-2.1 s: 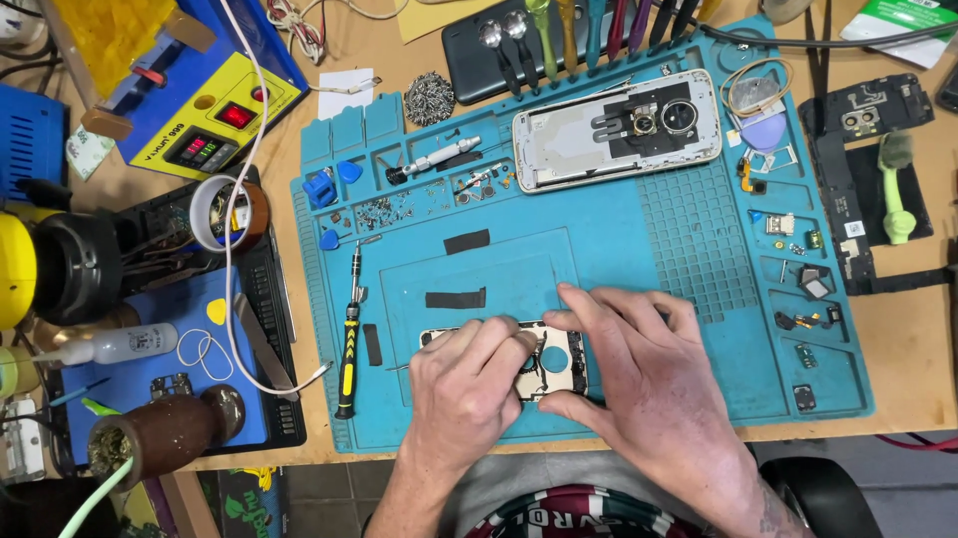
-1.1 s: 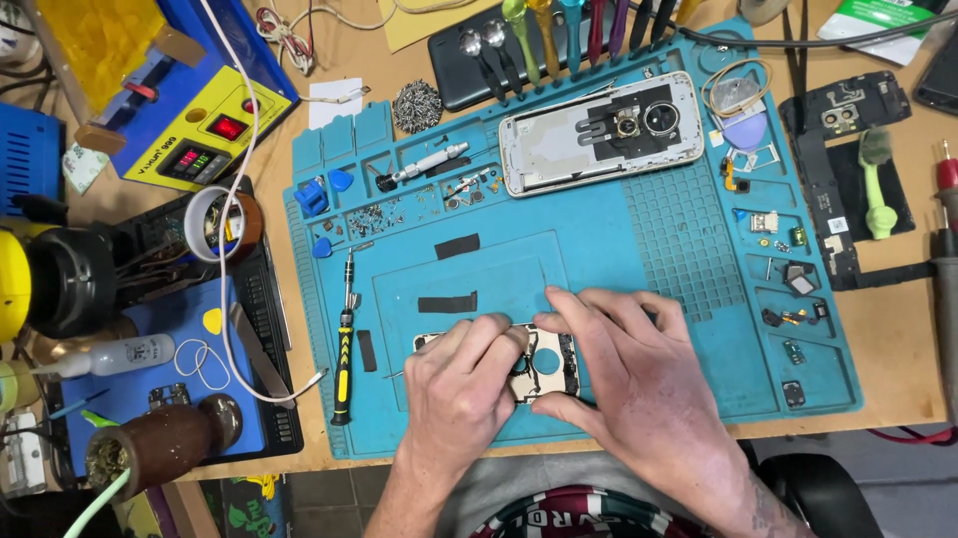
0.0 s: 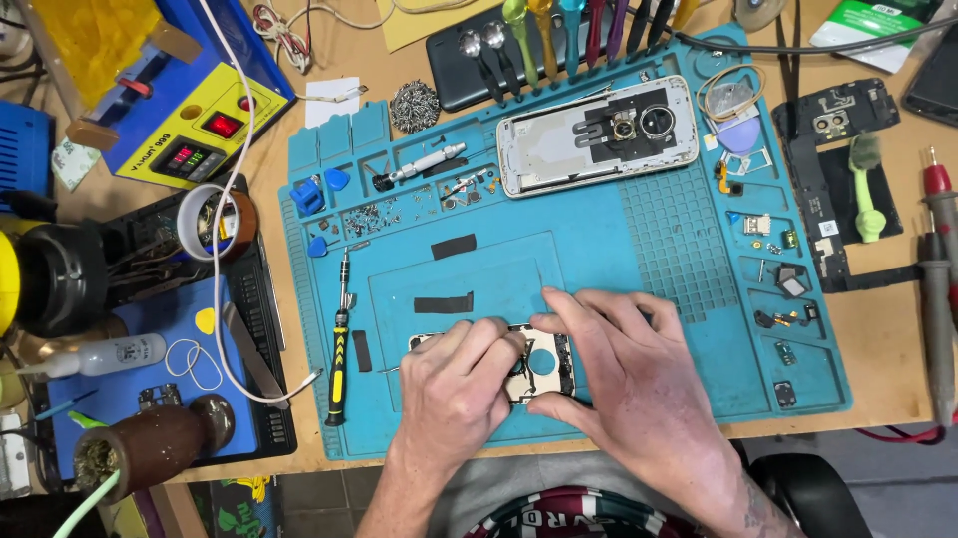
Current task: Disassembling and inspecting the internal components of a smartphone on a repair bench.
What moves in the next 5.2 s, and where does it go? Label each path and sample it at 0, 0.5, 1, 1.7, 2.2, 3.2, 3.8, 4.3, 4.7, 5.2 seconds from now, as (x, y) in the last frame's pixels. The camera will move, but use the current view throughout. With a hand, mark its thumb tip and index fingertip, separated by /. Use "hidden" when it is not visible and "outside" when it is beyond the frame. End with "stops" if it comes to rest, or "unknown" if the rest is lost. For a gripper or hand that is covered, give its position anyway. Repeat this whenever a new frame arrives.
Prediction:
left hand: (481, 342)/(510, 349) (475, 350)/(503, 359) (468, 357)/(501, 359) (471, 345)/(505, 354) (471, 348)/(504, 351) (466, 356)/(496, 364) (465, 366)/(494, 369) (471, 359)/(499, 367) (469, 361)/(499, 366) (477, 349)/(508, 353)

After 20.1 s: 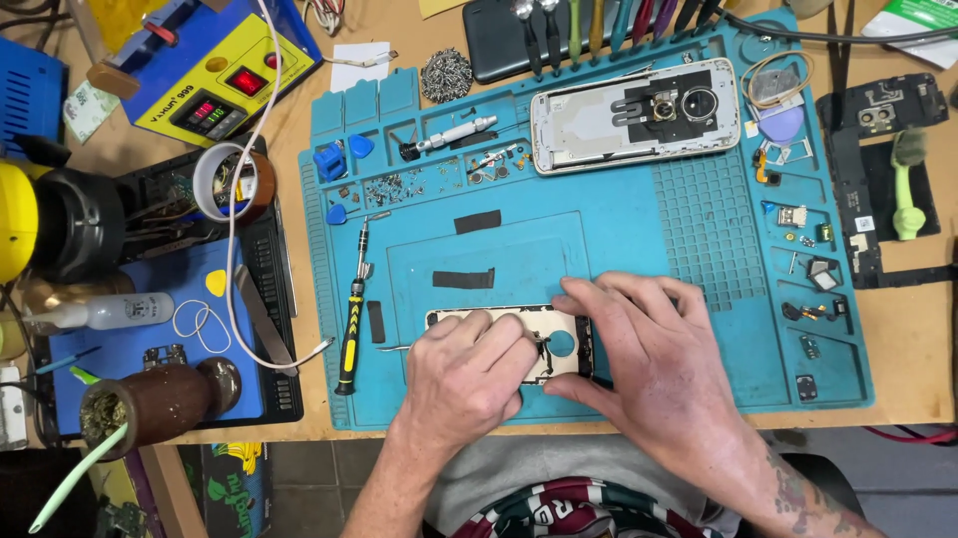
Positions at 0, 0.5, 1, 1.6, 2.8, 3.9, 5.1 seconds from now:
cream phone back cover with camera holes: (528, 345) (527, 346) (528, 345) (528, 345) (529, 345) (489, 347) (509, 343)
thin metal scraping tool: (395, 348) (395, 350) (398, 348) (398, 347) (399, 343) (379, 375) (400, 371)
left hand: (491, 342)/(509, 362) (493, 339)/(512, 357) (495, 344)/(511, 361) (495, 344)/(513, 357) (489, 355)/(507, 365) (460, 353)/(468, 362) (466, 338)/(474, 359)
right hand: (540, 389)/(567, 292) (540, 388)/(567, 294) (539, 387)/(567, 293) (538, 388)/(567, 292) (538, 388)/(566, 292) (519, 345)/(519, 339) (533, 362)/(553, 366)

